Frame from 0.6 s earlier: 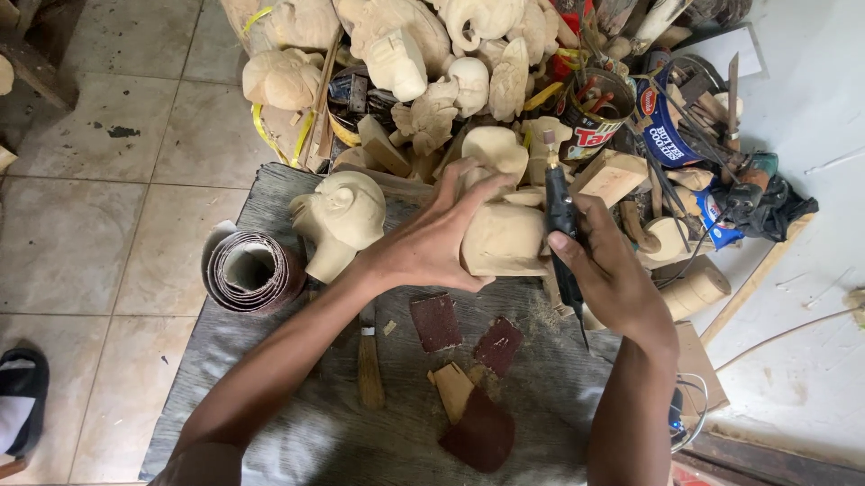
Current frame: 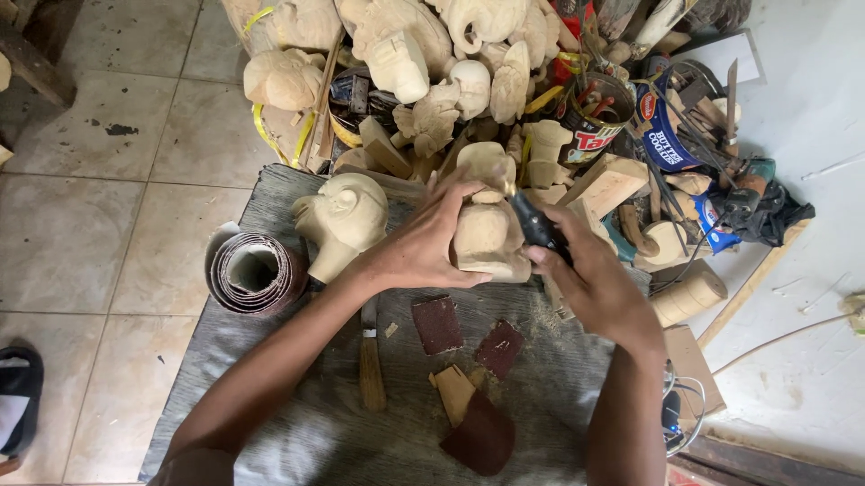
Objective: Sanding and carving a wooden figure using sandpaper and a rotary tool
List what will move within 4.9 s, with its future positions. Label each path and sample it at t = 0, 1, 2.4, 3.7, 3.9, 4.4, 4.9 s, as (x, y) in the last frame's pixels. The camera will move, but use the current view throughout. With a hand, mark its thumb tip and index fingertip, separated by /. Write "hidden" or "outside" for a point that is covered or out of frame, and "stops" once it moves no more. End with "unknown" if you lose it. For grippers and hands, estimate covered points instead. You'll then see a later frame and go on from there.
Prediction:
carved pale wooden figure: (488, 238) (470, 223) stops
black rotary tool: (543, 232) (529, 229) (529, 236) (529, 231) (529, 231) (531, 240) (527, 252)
left hand: (486, 288)/(482, 191) (462, 271)/(479, 170) (481, 269)/(483, 170) (473, 274)/(484, 174) stops
right hand: (540, 254)/(530, 215) (528, 250)/(514, 213) (525, 252)/(504, 213) (530, 247)/(513, 213) (533, 247)/(518, 211) (530, 255)/(506, 220) (525, 262)/(513, 229)

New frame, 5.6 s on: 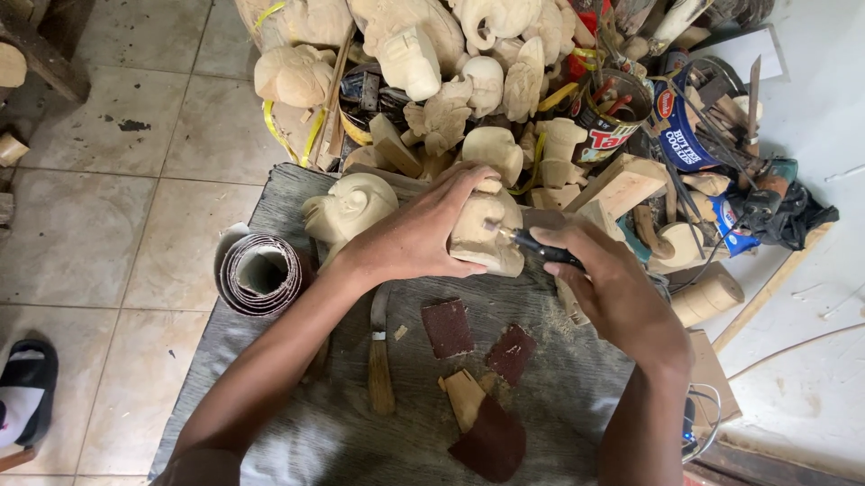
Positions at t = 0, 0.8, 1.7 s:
right hand: (546, 268)/(531, 235) (553, 257)/(540, 217) (547, 272)/(531, 240)

